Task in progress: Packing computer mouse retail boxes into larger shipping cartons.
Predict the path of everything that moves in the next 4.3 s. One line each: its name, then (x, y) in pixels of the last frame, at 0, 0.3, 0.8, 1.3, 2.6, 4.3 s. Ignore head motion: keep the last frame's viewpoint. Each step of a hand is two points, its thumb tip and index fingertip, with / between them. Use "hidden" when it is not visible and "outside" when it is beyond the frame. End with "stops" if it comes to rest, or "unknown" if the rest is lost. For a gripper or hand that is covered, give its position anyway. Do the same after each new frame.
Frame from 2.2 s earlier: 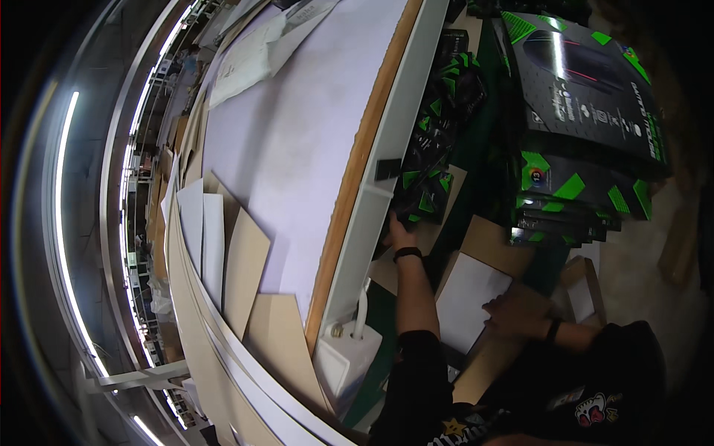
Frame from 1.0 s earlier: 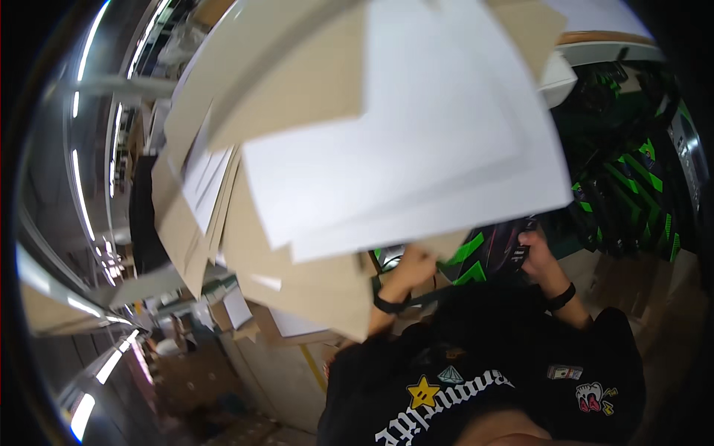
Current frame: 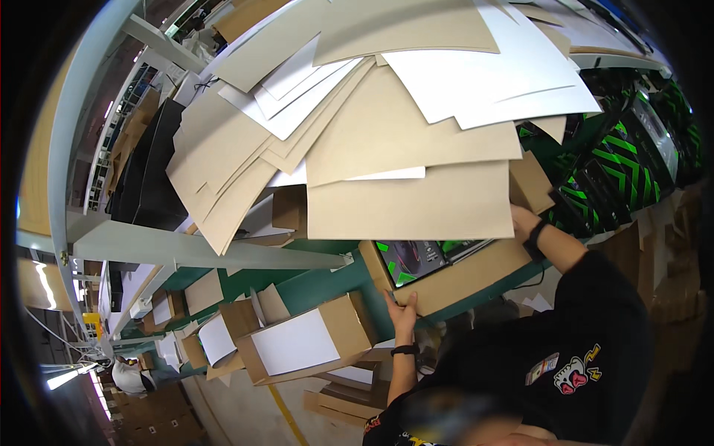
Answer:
brown shipping carton: (452, 262) (459, 278) (459, 270) (465, 267) (457, 263) (457, 263)
black and green mouse boxes: (466, 248) (461, 265) (455, 251) stops
black and green mouse boxes: hidden hidden hidden (440, 128) (478, 144) (497, 228)
left hand: (415, 292)/(387, 288) (408, 303)/(395, 294) (418, 263)/(402, 242) (426, 139)/(410, 136) (453, 136)/(454, 134) (488, 238)/(476, 245)
right hand: (484, 209)/(477, 208) (482, 239)/(485, 219) (484, 268)/(486, 258) (491, 284)/(491, 286) (504, 136)/(510, 137) (513, 240)/(520, 226)

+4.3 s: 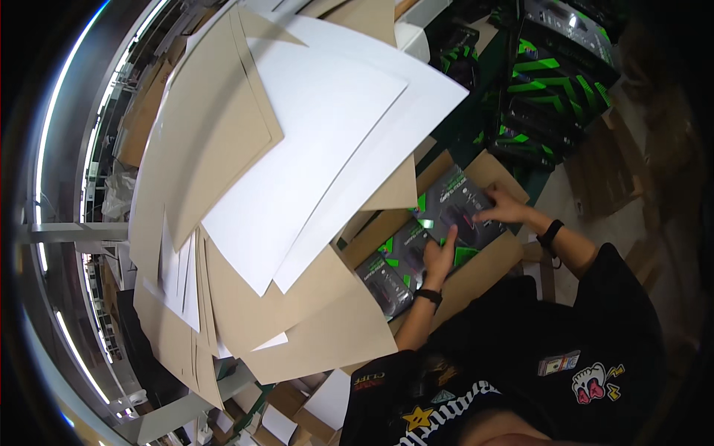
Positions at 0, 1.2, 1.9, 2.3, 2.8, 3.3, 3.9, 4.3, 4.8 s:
brown shipping carton: (441, 248) (441, 248) (441, 248) (441, 248) (441, 248) (443, 262) (414, 261) (337, 234) (319, 227)
black and green mouse boxes: (460, 212) (469, 214) (474, 216) (474, 216) hidden hidden hidden hidden hidden
white and tan divider sheet: (404, 171) (404, 171) (383, 187) (445, 178) (426, 267) (347, 222) stops
left hand: (453, 229)/(448, 237) (455, 222)/(447, 206) (360, 194)/(339, 177) (376, 244)/(395, 221) (435, 291)/(423, 271) (372, 296)/(358, 299) (354, 279)/(342, 274) (411, 327)/(391, 310) (311, 288)/(305, 287)
right hand: (479, 218)/(482, 197) (488, 243)/(492, 238) (508, 237)/(508, 230) (531, 197)/(521, 190) (491, 218)/(490, 207) (508, 191)/(513, 170) (477, 232)/(489, 213) (322, 282)/(314, 261) (579, 332)/(581, 335)

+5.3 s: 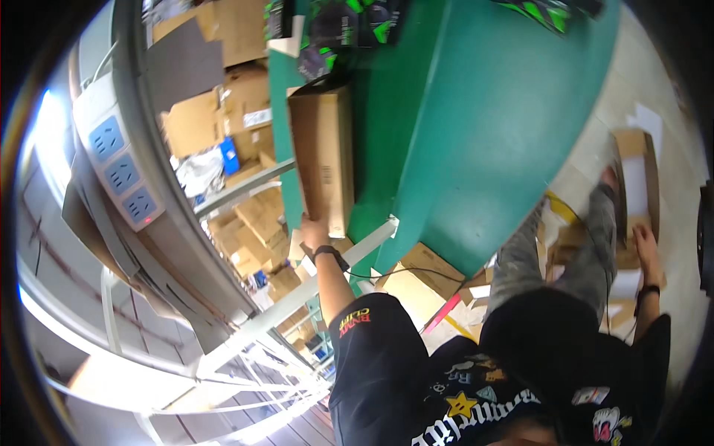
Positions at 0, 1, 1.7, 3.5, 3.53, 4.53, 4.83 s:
brown shipping carton: (321, 156) (329, 169) (298, 256) stops
brown shipping carton: (636, 190) (644, 179) (478, 171) (504, 142) (498, 141) (484, 135) (491, 141)
left hand: (314, 220)/(305, 217) (321, 234)/(314, 234) (436, 257)/(438, 242) (456, 241)/(456, 238) (456, 242)/(450, 240) (431, 222)/(430, 228) (424, 218)/(426, 224)
right hand: (634, 226)/(635, 224) (654, 226)/(657, 218) (461, 272)/(477, 254) (581, 87)/(570, 63) (574, 88)/(566, 68) (532, 219)/(509, 171) (522, 191)/(527, 188)

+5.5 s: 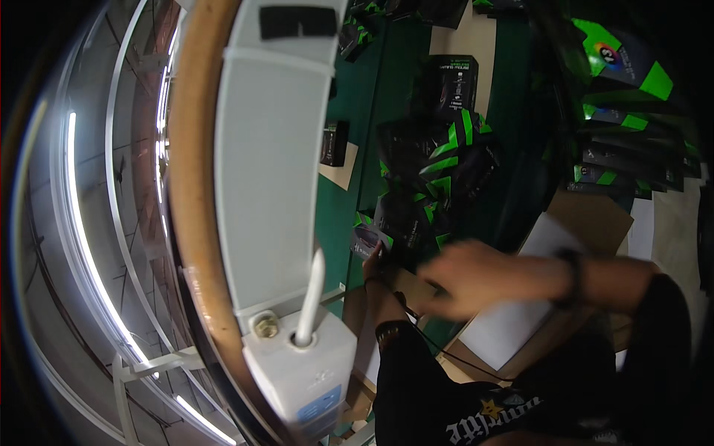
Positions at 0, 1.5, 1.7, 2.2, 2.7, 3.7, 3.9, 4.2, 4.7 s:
brown shipping carton: (535, 292) (535, 292) (535, 292) (535, 292) (518, 315) (531, 294) (520, 299) (519, 295) (529, 290)
black and green mouse boxes: (385, 232) outside outside (461, 382) (478, 372) (474, 357) stops
left hand: (381, 249)/(379, 241) (510, 425)/(530, 377) (541, 405)/(555, 365) (508, 370)/(490, 373) (515, 378)/(514, 378) (414, 191)/(416, 187) (396, 213)/(397, 207) (391, 265)/(396, 259) (408, 256)/(417, 247)
right hand: (429, 306)/(444, 286) (545, 419)/(520, 361) (571, 412)/(557, 367) (494, 340)/(488, 325) (503, 357)/(503, 314) (543, 304)/(549, 293) (539, 308)/(545, 297) (544, 307)/(548, 298) (546, 309)/(551, 302)

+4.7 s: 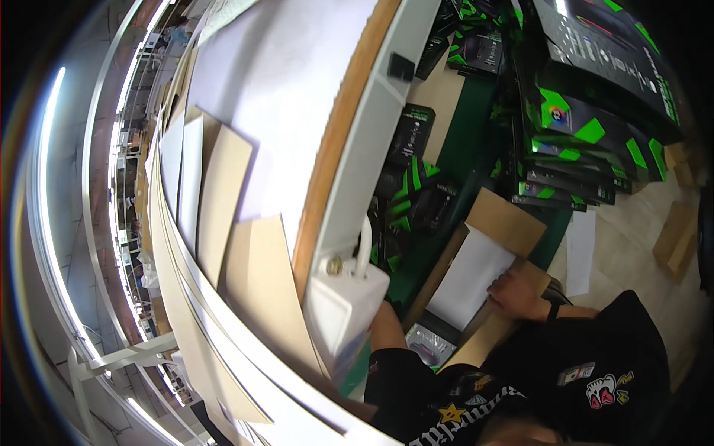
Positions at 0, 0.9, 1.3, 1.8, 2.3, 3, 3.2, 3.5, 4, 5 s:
brown shipping carton: (474, 284) (457, 308) stops
black and green mouse boxes: (431, 343) (412, 344) (424, 346) (431, 354) (408, 350) (418, 349) stops
black and green mouse boxes: hidden (454, 314) (459, 314) (468, 293) (441, 296) (449, 310) stops
black and green mouse boxes: hidden hidden (414, 238) (414, 238) (414, 238) (425, 198) (424, 210) (440, 231) (461, 301) (477, 248)
left hand: (360, 252)/(368, 245) (449, 356)/(420, 349) (443, 349)/(423, 349) (453, 332)/(430, 328) (436, 322)/(410, 318) (412, 234)/(396, 224) (386, 246)/(375, 229) (356, 211)/(344, 206) (436, 347)/(403, 318) (455, 327)/(431, 320)
right hand: (491, 301)/(494, 294) (489, 308)/(471, 290) (463, 293)/(458, 296) (448, 297)/(451, 274) (446, 299)/(459, 278) (488, 238)/(489, 215) (452, 214)/(448, 185) (471, 235)/(459, 209) (489, 301)/(473, 281) (476, 254)/(469, 240)

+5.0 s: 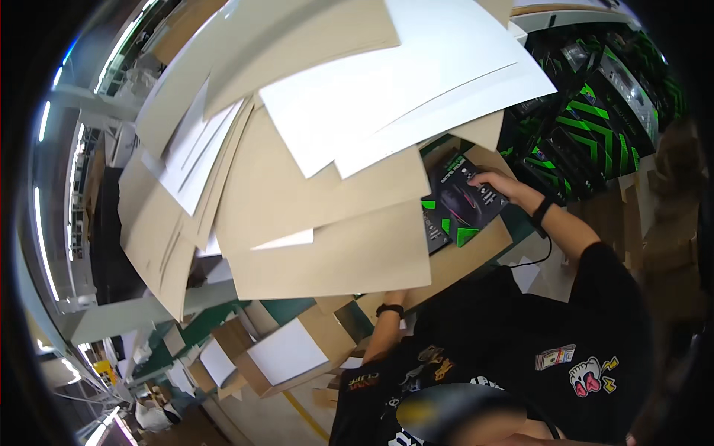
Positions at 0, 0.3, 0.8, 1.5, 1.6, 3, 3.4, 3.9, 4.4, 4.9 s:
brown shipping carton: (446, 234) (446, 234) (446, 234) (446, 234) (446, 234) (446, 234) (446, 234) (446, 234) (425, 243) (343, 160)
black and green mouse boxes: (367, 260) (367, 260) (367, 260) (382, 264) (382, 266) (381, 258) (381, 258) hidden hidden hidden
black and green mouse boxes: (466, 198) (457, 193) (444, 197) (446, 212) (446, 212) (446, 212) (446, 212) hidden hidden hidden
white and tan divider sheet: hidden hidden hidden hidden hidden (417, 153) (448, 140) (417, 236) (326, 152) (326, 152)
right hand: (477, 186)/(471, 181) (466, 179)/(459, 177) (457, 196)/(466, 183) (447, 205)/(452, 190) (454, 201)/(458, 187) (465, 221)/(473, 190) (509, 187)/(492, 177) (473, 204)/(476, 210) (490, 185)/(494, 174) (400, 157)/(405, 150)

